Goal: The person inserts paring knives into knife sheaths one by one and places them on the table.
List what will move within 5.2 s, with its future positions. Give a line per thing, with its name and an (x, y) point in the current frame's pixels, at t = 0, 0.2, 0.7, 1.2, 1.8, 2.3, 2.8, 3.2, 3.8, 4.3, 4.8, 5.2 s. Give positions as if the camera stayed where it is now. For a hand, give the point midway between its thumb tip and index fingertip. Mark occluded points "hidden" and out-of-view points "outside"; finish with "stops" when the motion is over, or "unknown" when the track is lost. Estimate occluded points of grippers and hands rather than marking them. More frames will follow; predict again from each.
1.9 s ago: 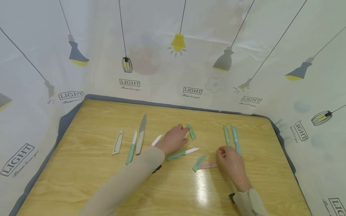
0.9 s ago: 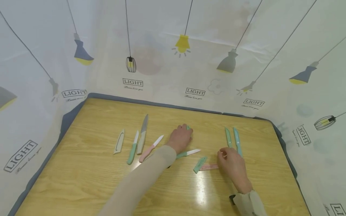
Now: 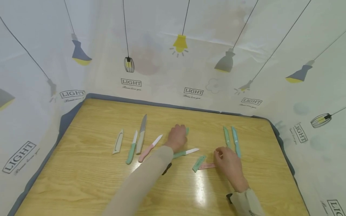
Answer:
mint green knife sheath: (187, 131) (186, 130) (175, 132) (169, 136) (164, 141) (162, 141) (162, 141) (162, 141) (163, 141) (163, 141) (165, 139) (166, 137)
left hand: (183, 133) (184, 133) (177, 133) (173, 138) (167, 138) (166, 138) (165, 138) (165, 138) (166, 138) (166, 137) (168, 135) (169, 134)
right hand: (214, 150) (213, 150) (208, 150) (198, 151) (180, 152) (179, 151) (183, 152) (185, 153) (185, 153) (186, 153) (187, 156) (184, 157)

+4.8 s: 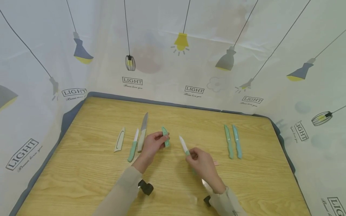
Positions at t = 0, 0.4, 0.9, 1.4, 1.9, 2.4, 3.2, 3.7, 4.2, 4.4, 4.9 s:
mint green knife sheath: (166, 137) (167, 135) (167, 134) (170, 134) (173, 134) (176, 136) (178, 137) (179, 138) (179, 139) stops
mint green paring knife with white blade: (188, 154) (186, 156) (182, 160) (182, 160) (182, 160) (182, 161) (181, 157) stops
left hand: (169, 133) (170, 132) (170, 130) (173, 131) (176, 131) (179, 134) (180, 135) (182, 137) (181, 139) stops
right hand: (188, 154) (185, 155) (180, 157) (180, 157) (181, 157) (180, 157) (179, 155) stops

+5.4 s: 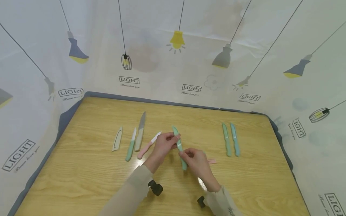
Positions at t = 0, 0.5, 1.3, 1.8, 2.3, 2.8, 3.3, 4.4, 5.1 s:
mint green knife sheath: (177, 136) (180, 138) (218, 129) stops
mint green paring knife with white blade: (182, 153) (184, 155) (220, 142) stops
left hand: (180, 134) (183, 136) (159, 130) (149, 130) (144, 130) (154, 133) (188, 146) (206, 162) (205, 155)
right hand: (180, 152) (184, 151) (218, 142) (220, 142) (219, 142) (220, 141) (224, 140) (227, 142) (227, 142)

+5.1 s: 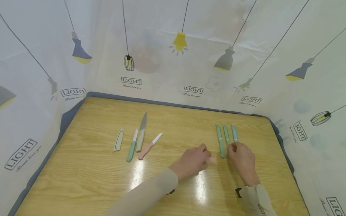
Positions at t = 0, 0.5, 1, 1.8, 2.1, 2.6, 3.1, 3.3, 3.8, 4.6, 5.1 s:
pink knife sheath: (211, 160) (182, 152) (179, 153) (179, 154) (177, 149) (174, 143) (163, 138) (157, 139) (138, 137) (131, 138) (131, 138)
left hand: (206, 157) (182, 149) (176, 145) (176, 144) (176, 142) (173, 147) (164, 138) (160, 138) (142, 135) (136, 135) (136, 136)
right hand: (228, 144) (223, 144) (219, 144) (214, 144) (213, 144) (210, 144) (198, 144) (191, 145) (172, 145) (154, 145) (153, 145)

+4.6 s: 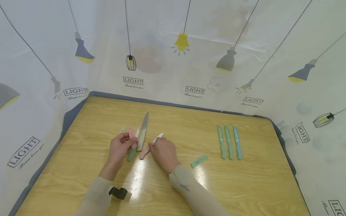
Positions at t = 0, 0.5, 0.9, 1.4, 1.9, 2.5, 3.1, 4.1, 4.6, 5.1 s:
pink knife sheath: (132, 138) (132, 138) (133, 138) (137, 138) (146, 138) (157, 141) (165, 140) (170, 136) stops
pink paring knife with white blade: (150, 146) (151, 148) (158, 147) (164, 151) (168, 151) (183, 150) (185, 155) (182, 161) stops
left hand: (137, 135) (137, 135) (138, 136) (142, 137) (151, 136) (161, 138) (167, 135) (172, 132) stops
right hand: (155, 145) (154, 145) (159, 147) (167, 150) (170, 149) (182, 147) (184, 151) (181, 158) stops

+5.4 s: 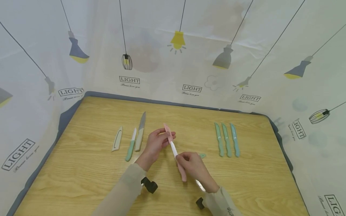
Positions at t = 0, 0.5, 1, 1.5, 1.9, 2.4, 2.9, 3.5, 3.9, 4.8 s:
left hand: (170, 130) (170, 131) (172, 132) (173, 133) (174, 133) (174, 132) (175, 132) (176, 133) (176, 134) (176, 136)

